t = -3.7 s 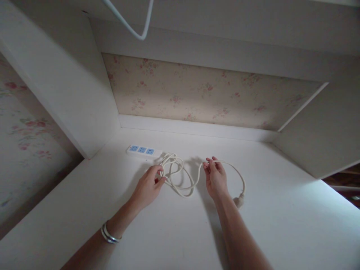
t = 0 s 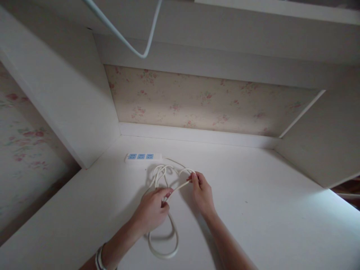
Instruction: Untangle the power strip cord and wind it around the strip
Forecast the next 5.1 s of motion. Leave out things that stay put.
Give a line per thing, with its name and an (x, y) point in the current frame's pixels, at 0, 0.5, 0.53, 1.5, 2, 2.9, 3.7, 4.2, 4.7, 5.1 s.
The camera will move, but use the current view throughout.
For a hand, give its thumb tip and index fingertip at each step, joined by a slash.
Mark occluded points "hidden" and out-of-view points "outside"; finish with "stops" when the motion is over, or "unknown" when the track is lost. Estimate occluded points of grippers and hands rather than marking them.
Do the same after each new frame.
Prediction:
white power strip with cord: (164, 171) (170, 170) (173, 169) (180, 172) (182, 176) (184, 169) (179, 171) (177, 169) (178, 169) (180, 175)
left hand: (164, 202)/(174, 192) (151, 193)/(151, 191) (150, 193)/(150, 190) (144, 174)/(152, 174) (144, 178)/(146, 172) (151, 176)/(153, 175) (169, 199)/(170, 199) (168, 191)/(169, 197) (165, 183)/(168, 196) (172, 188)/(171, 200)
right hand: (195, 174)/(189, 176) (210, 170)/(208, 169) (212, 170)/(210, 169) (189, 202)/(176, 195) (178, 224)/(175, 205) (191, 179)/(193, 173) (182, 182)/(183, 180) (178, 189)/(175, 174) (175, 188)/(167, 186) (172, 192)/(165, 192)

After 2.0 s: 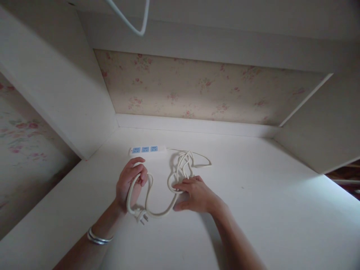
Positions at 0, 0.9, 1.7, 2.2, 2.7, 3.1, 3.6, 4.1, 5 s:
white power strip with cord: (180, 165) (182, 158) (177, 161) (175, 159) (176, 158) (178, 164) (177, 164) (176, 162) (174, 158)
left hand: (142, 167)/(143, 162) (149, 166)/(151, 165) (168, 187)/(169, 187) (166, 179)/(167, 185) (163, 172)/(166, 184) (169, 177)/(169, 187) (159, 177)/(164, 173) (157, 170)/(158, 170) (150, 164)/(152, 170)
right hand: (177, 209)/(174, 192) (188, 168)/(190, 162) (180, 171)/(181, 169) (176, 177)/(173, 163) (173, 176)/(165, 174) (170, 180)/(163, 180) (209, 159)/(203, 161) (224, 157)/(216, 159) (206, 159)/(203, 162)

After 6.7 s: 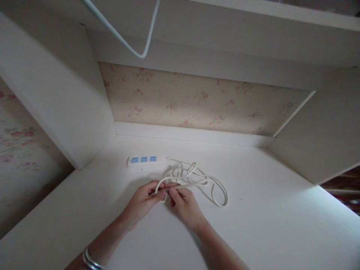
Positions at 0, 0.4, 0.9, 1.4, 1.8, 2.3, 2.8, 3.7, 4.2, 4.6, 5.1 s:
white power strip with cord: (181, 173) (178, 166) (179, 174) (170, 178) (169, 184) (175, 186) (174, 179) (176, 170) (169, 177) (170, 170) (170, 171)
left hand: (166, 191)/(168, 188) (154, 181)/(157, 177) (143, 177)/(148, 170) (144, 186)/(148, 172) (150, 194)/(157, 176) (157, 194)/(152, 177) (153, 181)/(146, 178) (150, 178)/(147, 175) (148, 184)/(146, 176) (149, 185)/(152, 181) (155, 186)/(157, 182)
right hand: (171, 188)/(164, 189) (224, 169)/(217, 171) (227, 170)/(221, 171) (201, 178)/(197, 166) (173, 247)/(168, 250) outside unknown

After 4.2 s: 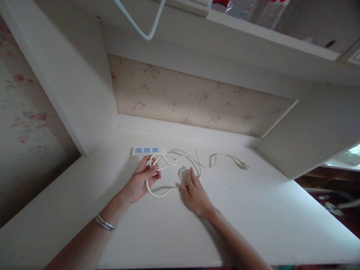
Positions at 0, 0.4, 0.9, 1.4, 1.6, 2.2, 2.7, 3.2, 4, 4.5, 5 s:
left hand: (158, 167)/(155, 161) (159, 168)/(160, 165) (163, 170)/(164, 167) (168, 175)/(167, 174) (168, 174)/(166, 174) (169, 177)/(168, 170) (172, 178)/(168, 176) (159, 166)/(159, 164) (163, 169)/(164, 167) (171, 178)/(171, 170) (172, 176)/(173, 171)
right hand: (183, 185)/(184, 172) (168, 164)/(166, 154) (178, 177)/(174, 176) (171, 179)/(167, 178) (173, 177)/(168, 176) (175, 176)/(179, 175) (169, 179)/(170, 179) (178, 176)/(171, 170) (179, 208)/(174, 217) (171, 177)/(169, 185) (170, 184)/(171, 182)

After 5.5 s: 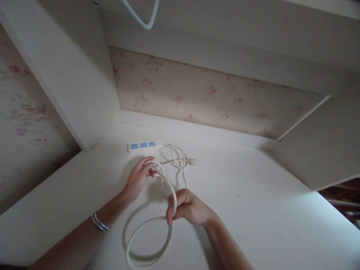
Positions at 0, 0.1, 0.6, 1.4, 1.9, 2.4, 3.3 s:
white power strip with cord: (164, 173) (162, 175) (167, 172) (165, 176) (165, 176) (170, 180) (166, 176)
left hand: (154, 163)/(156, 159) (154, 163)/(156, 160) (160, 169)/(163, 167) (162, 167)/(162, 171) (162, 168)/(162, 171) (168, 177)/(168, 179) (161, 167)/(162, 169)
right hand: (168, 217)/(167, 224) (171, 230)/(174, 243) (173, 177)/(166, 185) (187, 220)/(172, 222) (167, 196)/(152, 191) (158, 197)/(156, 193) (165, 220)/(155, 207)

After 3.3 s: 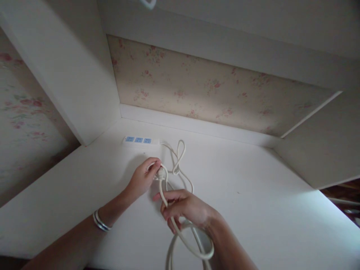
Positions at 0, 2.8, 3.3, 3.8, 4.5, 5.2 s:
white power strip with cord: (166, 173) (177, 181) (174, 180) (167, 187) (171, 183) (193, 169)
left hand: (161, 164)/(163, 165) (123, 221)/(129, 213) (122, 169)/(105, 190) (110, 148)/(118, 149) (162, 174)/(179, 168) (184, 155)/(209, 161)

